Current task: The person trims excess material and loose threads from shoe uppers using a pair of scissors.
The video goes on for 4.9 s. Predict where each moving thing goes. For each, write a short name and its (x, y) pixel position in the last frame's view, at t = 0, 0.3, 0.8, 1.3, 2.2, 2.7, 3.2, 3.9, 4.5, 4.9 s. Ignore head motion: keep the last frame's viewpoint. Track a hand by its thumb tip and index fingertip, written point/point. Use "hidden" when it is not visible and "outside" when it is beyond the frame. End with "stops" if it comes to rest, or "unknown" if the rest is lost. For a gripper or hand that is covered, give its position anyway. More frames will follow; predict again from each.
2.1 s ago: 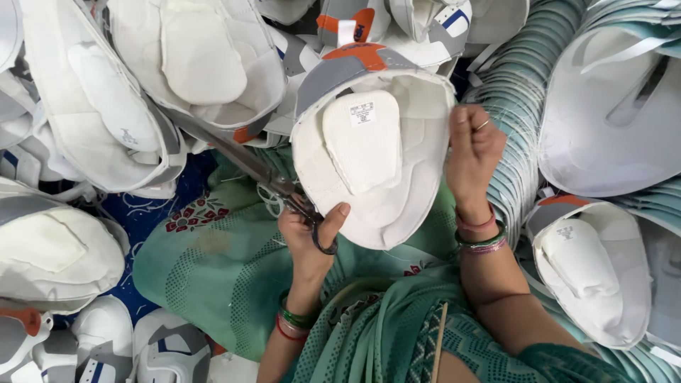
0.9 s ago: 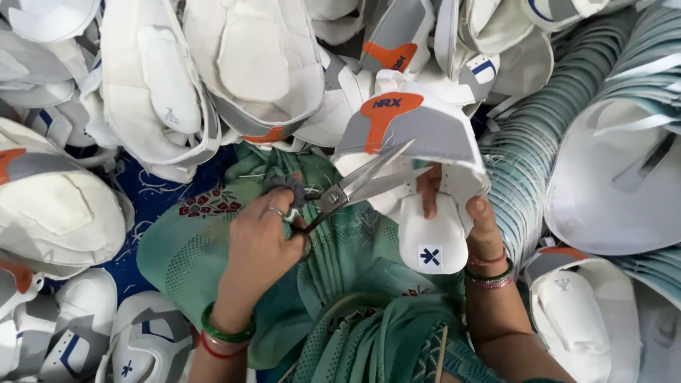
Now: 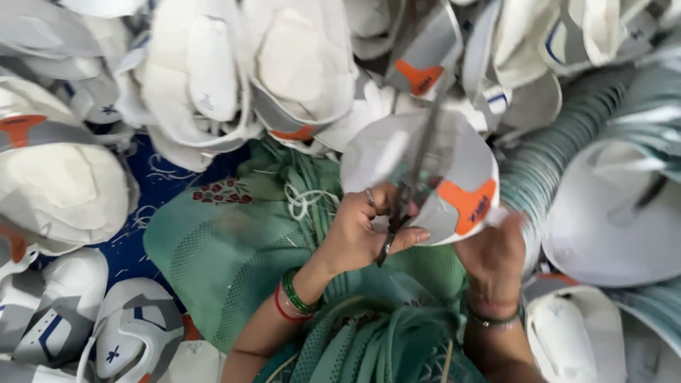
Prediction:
large metal scissors: (410, 186) (385, 221) (399, 241) (380, 225) (380, 225) (372, 231) (378, 225) (371, 223) (323, 213) (260, 128)
white and grey shoe upper: (420, 176) (476, 163) (467, 161) (498, 173) (475, 178) (483, 178) (468, 183) (466, 185) (436, 191) (356, 198)
left hand: (422, 238)/(389, 223) (376, 255)/(374, 208) (367, 280)/(371, 249) (331, 241)/(334, 216) (330, 242)/(335, 218) (326, 248)/(331, 222) (327, 243)/(332, 220) (323, 239)/(324, 217) (328, 247)/(328, 226) (326, 189)/(318, 163)
right hand: (491, 217)/(470, 180) (539, 208)/(523, 177) (508, 228)/(498, 181) (538, 241)/(530, 185) (520, 230)/(509, 181) (528, 226)/(512, 186) (510, 232)/(500, 185) (514, 232)/(499, 192) (557, 204)/(512, 188) (394, 290)/(376, 277)

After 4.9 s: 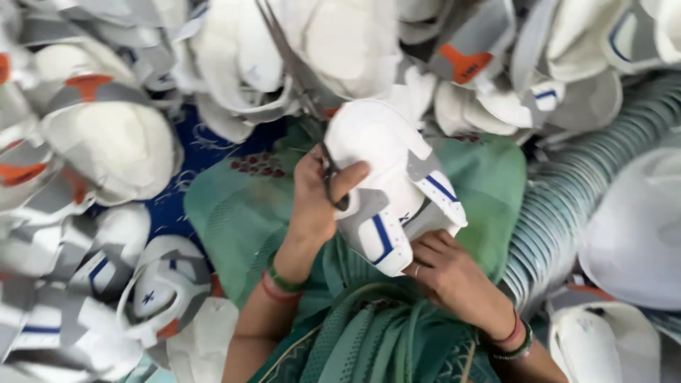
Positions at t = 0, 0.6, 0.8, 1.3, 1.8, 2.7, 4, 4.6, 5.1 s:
large metal scissors: (309, 106) outside (101, 186) (349, 148) (387, 105) (420, 181) (418, 198) (422, 203) (413, 178)
white and grey shoe upper: (247, 53) (247, 53) (247, 53) (569, 41) (572, 88) (506, 175) stops
left hand: (365, 173)/(360, 147) outside (189, 169)/(167, 163) (358, 228)/(375, 187) (375, 165)/(381, 154) (407, 223)/(417, 195) (374, 203)/(387, 185) (378, 203)/(391, 188) (383, 198)/(386, 181)
right hand: (418, 283)/(402, 267) (359, 204)/(345, 177) (299, 131)/(253, 98) (673, 144)/(638, 104) (627, 212)/(592, 190) (559, 197)/(574, 183) (546, 263)/(541, 265) (504, 214)/(507, 210) (477, 250)/(458, 245)

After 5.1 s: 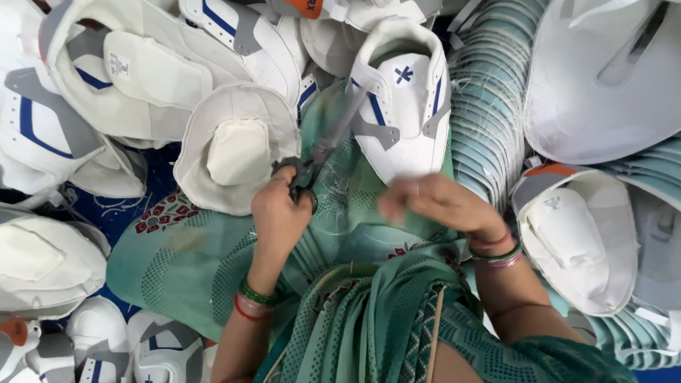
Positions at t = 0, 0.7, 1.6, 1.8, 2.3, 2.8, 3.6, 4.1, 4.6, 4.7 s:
large metal scissors: (321, 152) (339, 141) (316, 161) (320, 166) (320, 171) (309, 175) (324, 175) (302, 163) (261, 104) (226, 114)
white and grey shoe upper: (400, 104) (419, 101) (393, 95) (393, 95) (393, 95) (393, 95) (393, 95) (389, 92) (375, 122) (370, 127)
left hand: (303, 190)/(295, 171) (372, 168)/(351, 167) (311, 202)/(305, 182) (298, 201)/(290, 182) (284, 197)/(281, 180) (303, 216)/(295, 200) (287, 198)/(285, 180) (304, 201)/(292, 182) (327, 145)/(310, 138) (312, 154)/(290, 146)
right hand: (406, 206)/(386, 210) (477, 95)/(478, 71) (368, 137)/(357, 124) (379, 117)/(378, 114) (379, 122)/(380, 122) (379, 142)/(376, 138) (386, 123)/(388, 123) (373, 150)/(372, 147) (429, 192)/(417, 192) (441, 151)/(419, 146)

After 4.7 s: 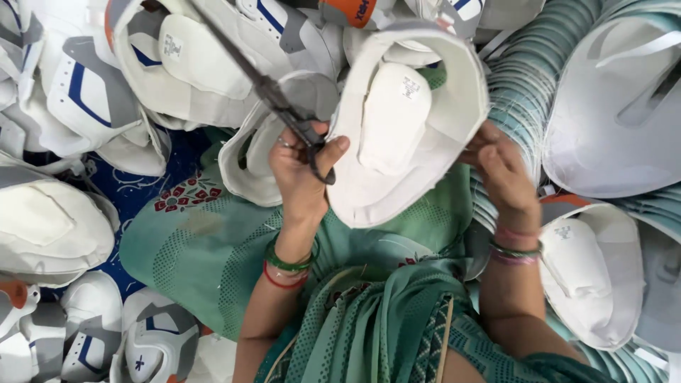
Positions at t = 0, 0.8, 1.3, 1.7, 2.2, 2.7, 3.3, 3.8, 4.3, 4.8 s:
large metal scissors: (268, 90) (251, 218) (391, 183) (386, 196) (385, 184) (378, 167) (331, 172) (363, 172) (345, 187) (272, 149)
white and grey shoe upper: (406, 122) (516, 34) (496, 27) (501, 34) (500, 48) (516, 47) (483, 76) (425, 100) (446, 66) (415, 72)
left hand: (346, 142)/(325, 131) (282, 221)/(264, 194) (352, 217)/(350, 196) (362, 237)/(363, 203) (377, 232)/(377, 212) (363, 218)/(361, 201) (379, 237)/(361, 182) (376, 193)/(362, 175) (362, 240)/(363, 225) (325, 201)/(305, 172)
right hand: (472, 156)/(449, 149) (616, 82)/(563, 27) (608, 86)/(566, 38) (609, 77)/(561, 18) (530, 76)/(535, 50) (519, 86)/(553, 50) (485, 143)/(525, 77) (457, 146)/(443, 106) (443, 170)/(446, 131) (459, 157)/(464, 108)

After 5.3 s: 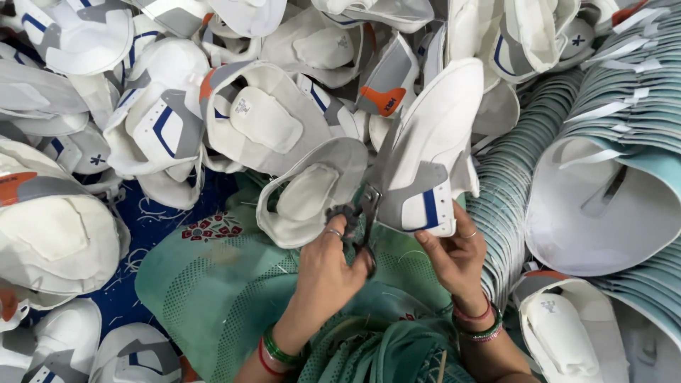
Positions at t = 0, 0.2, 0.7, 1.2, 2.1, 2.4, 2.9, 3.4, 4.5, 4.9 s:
large metal scissors: (370, 197) (355, 191) (167, 290) (250, 275) (358, 255) (368, 237) (314, 169) (381, 269) (415, 243) (389, 248)
white and grey shoe upper: (428, 154) (426, 157) (274, 256) hidden hidden hidden hidden hidden hidden hidden
white and grey shoe upper: (310, 191) (310, 191) (310, 191) (310, 191) (459, 160) (479, 176) (413, 194) (408, 192) (408, 192) (399, 192)
left hand: (362, 249)/(349, 219) (357, 240)/(356, 221) (228, 296)/(226, 264) unknown
right hand: (422, 233)/(445, 197) (422, 236)/(441, 199) (385, 271)/(361, 247) (259, 240)/(263, 207) (526, 193)/(514, 186) (550, 195)/(544, 173) (453, 245)/(448, 242) (439, 185)/(443, 181) (467, 185)/(469, 188) (439, 186)/(443, 173)

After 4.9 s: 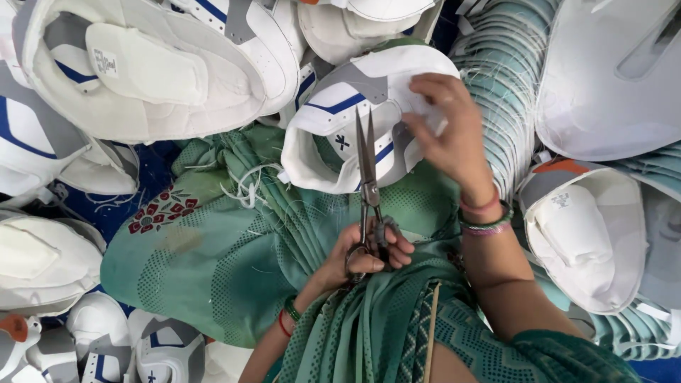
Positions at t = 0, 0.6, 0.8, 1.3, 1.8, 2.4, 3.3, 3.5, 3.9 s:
large metal scissors: (370, 191) (381, 179) (381, 177) (386, 187) (364, 190) (339, 179) (398, 186) (400, 185) (402, 181)
white and grey shoe upper: (370, 119) (366, 123) (366, 123) (366, 123) (363, 120) (364, 144) (375, 114) stops
left hand: (381, 265)/(393, 241) (374, 239)/(390, 228) (385, 244)/(393, 231) (381, 252)/(390, 241) (375, 262)/(384, 238) (367, 242)/(365, 219) (379, 247)/(395, 239) (380, 245)/(396, 238) (395, 246)/(402, 233)
right hand: (418, 104)/(421, 84) (409, 101)/(407, 98) (417, 101)/(416, 100) (444, 92)/(443, 94) (409, 112)/(395, 102) (405, 114)/(410, 81) (431, 107)/(434, 104) (432, 108)/(437, 106) (455, 102)/(456, 103)

